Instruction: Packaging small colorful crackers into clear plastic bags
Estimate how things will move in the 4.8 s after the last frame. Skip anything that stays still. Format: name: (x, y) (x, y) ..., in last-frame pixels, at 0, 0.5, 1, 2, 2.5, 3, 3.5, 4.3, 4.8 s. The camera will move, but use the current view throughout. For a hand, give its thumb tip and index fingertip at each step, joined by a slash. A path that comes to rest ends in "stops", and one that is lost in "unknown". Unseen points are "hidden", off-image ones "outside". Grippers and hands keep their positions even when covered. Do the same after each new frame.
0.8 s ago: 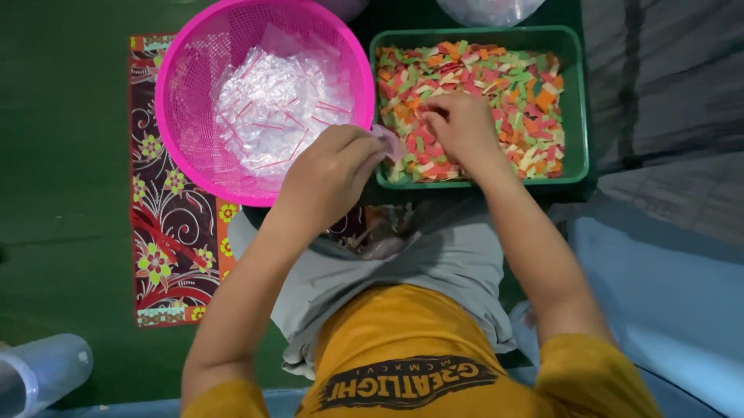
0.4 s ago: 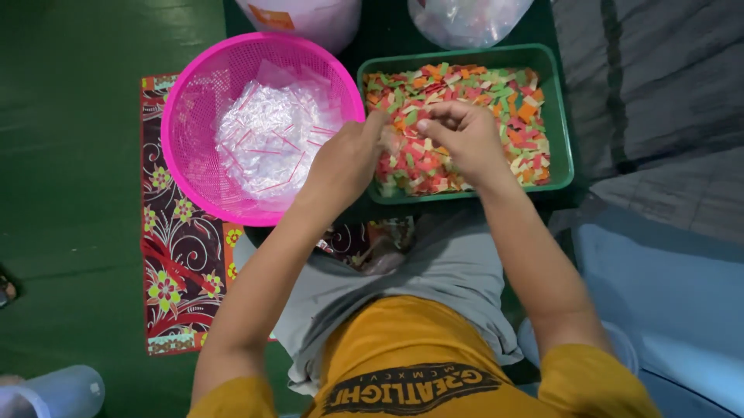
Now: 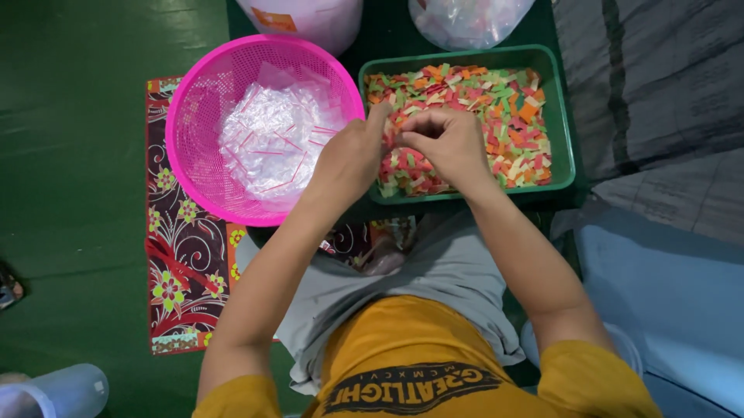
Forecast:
small clear plastic bag: (389, 142) (394, 146) (393, 179) hidden hidden hidden hidden hidden hidden
small clear plastic bag: hidden hidden hidden hidden (331, 223) (364, 249) (376, 272) (344, 250) (362, 209)
left hand: (385, 142)/(387, 115) (392, 150)/(389, 138) (387, 189)/(391, 177) (239, 157)/(251, 163) (323, 246)/(323, 244) (370, 263)/(362, 270) (375, 302)/(378, 286) (335, 257)/(338, 256) (354, 218)/(352, 213)
right hand: (394, 138)/(400, 126) (400, 157)/(402, 129) (397, 179)/(400, 173) (680, 8)/outside (352, 255)/(359, 251) (373, 259)/(374, 258) (391, 277)/(395, 273) (389, 147)/(382, 130) (385, 131)/(383, 124)

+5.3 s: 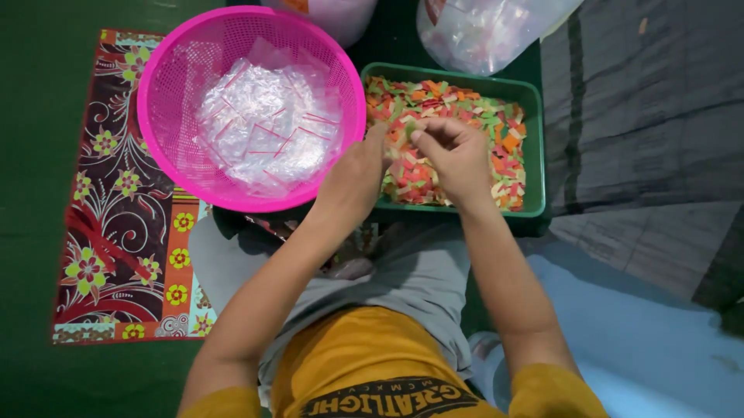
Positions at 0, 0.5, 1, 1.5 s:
small clear plastic bag: (388, 151) (387, 156) (401, 165) (378, 225)
pinch of colorful crackers: (410, 128) (391, 148) hidden hidden
left hand: (387, 161)/(386, 129) (387, 163)/(384, 127) (403, 168)/(398, 144) (373, 224)/(378, 221)
right hand: (414, 134)/(415, 124) (402, 144)/(408, 133) (400, 172)/(401, 156) (384, 214)/(385, 217)

